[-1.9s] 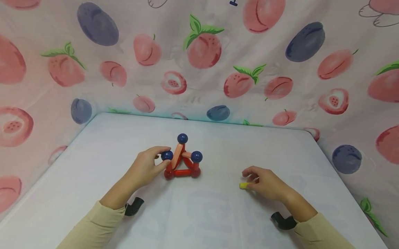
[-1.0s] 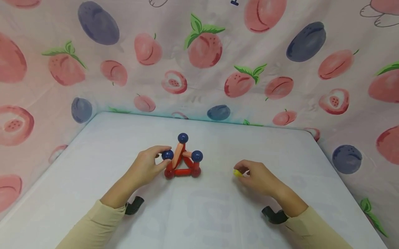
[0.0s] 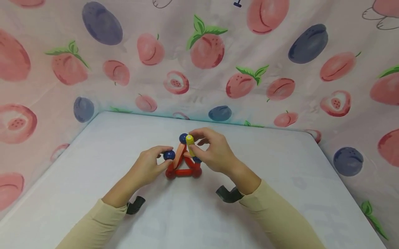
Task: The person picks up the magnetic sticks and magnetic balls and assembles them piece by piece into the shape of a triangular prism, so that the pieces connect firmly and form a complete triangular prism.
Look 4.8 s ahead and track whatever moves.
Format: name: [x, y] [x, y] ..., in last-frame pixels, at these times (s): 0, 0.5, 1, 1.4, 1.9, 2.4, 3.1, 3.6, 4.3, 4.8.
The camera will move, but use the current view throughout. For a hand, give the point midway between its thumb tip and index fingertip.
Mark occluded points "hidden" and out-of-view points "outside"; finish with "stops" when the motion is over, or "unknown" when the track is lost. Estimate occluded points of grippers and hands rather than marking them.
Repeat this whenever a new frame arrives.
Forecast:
long yellow magnetic stick: [191, 145] [184, 154] [183, 157] [183, 158] [181, 160] [181, 160] [180, 161] [181, 163] [185, 165] [184, 166]
right hand: [190, 140] [182, 150] [181, 155] [182, 159] [181, 160] [180, 160] [180, 161] [182, 160] [197, 158] [193, 163]

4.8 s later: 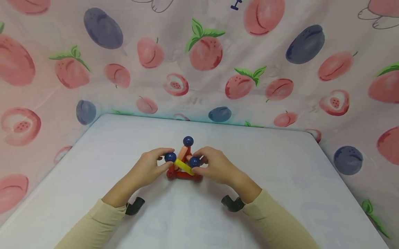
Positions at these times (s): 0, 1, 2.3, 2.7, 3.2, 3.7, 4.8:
short lime magnetic stick: hidden hidden hidden hidden [148, 166] [147, 168] [160, 156]
right hand: [193, 164] [204, 153] [199, 160] stops

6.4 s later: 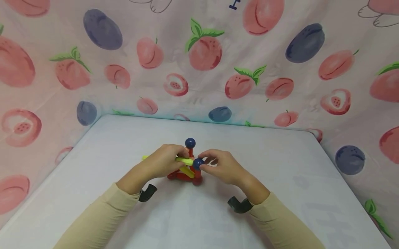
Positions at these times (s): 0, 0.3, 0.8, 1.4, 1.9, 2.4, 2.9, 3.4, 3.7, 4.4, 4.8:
magnetic prism frame with red base and blue balls: [186, 165] [185, 165] [185, 166] [187, 165] [188, 165] [188, 162] [190, 159] stops
long yellow magnetic stick: [187, 172] [185, 170] [182, 171] [182, 170] [182, 169] [184, 161] [185, 154] stops
short lime magnetic stick: [185, 161] [184, 161] [182, 161] [182, 160] [180, 157] [179, 153] [184, 146] [185, 144] stops
left hand: [188, 163] [179, 156] [173, 154] [177, 151] [196, 168] [187, 167] [177, 155] [177, 150] [177, 151] [159, 155] [149, 158]
right hand: [200, 162] [200, 162] [196, 165] [201, 155] [198, 146] [202, 149] [204, 157] stops

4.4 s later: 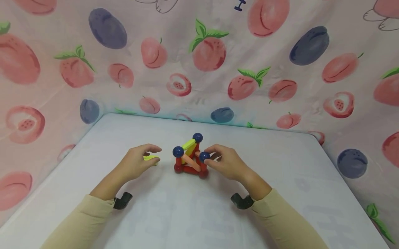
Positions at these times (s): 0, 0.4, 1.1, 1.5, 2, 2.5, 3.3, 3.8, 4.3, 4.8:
short lime magnetic stick: [153, 164] [153, 164] [151, 165] [152, 168] [150, 165] [172, 153] [191, 154] [192, 154] [193, 154] [189, 155]
left hand: [161, 155] [151, 158] [153, 163] [152, 168] [154, 165] [175, 155] [194, 156] [194, 155] [193, 153] [180, 146]

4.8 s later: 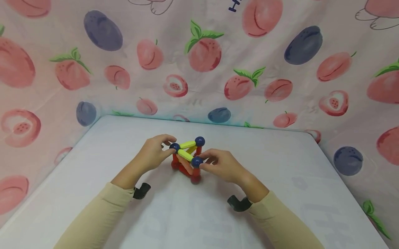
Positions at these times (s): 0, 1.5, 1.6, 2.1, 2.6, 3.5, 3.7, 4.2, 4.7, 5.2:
short lime magnetic stick: [188, 145] [194, 142] stops
short lime magnetic stick: [186, 155] [184, 144] [184, 143] stops
short lime magnetic stick: [146, 158] [146, 158] [146, 158] hidden hidden [149, 159] [150, 162] [153, 170] [152, 156] [166, 148]
left hand: [177, 146] [186, 156] [183, 153] [178, 148] [173, 148] [151, 160] [153, 163] [155, 171] [157, 158] [171, 149]
right hand: [200, 161] [204, 146] [204, 148] [203, 151] stops

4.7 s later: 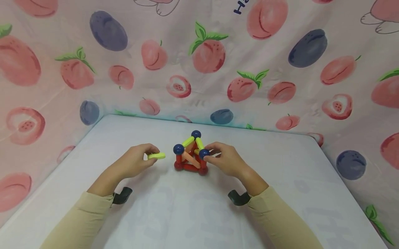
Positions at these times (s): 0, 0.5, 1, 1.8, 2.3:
short lime magnetic stick: [156, 156] [172, 148] [187, 150] [192, 152] [192, 152]
left hand: [160, 158] [174, 150] [190, 151] [194, 153] [194, 153]

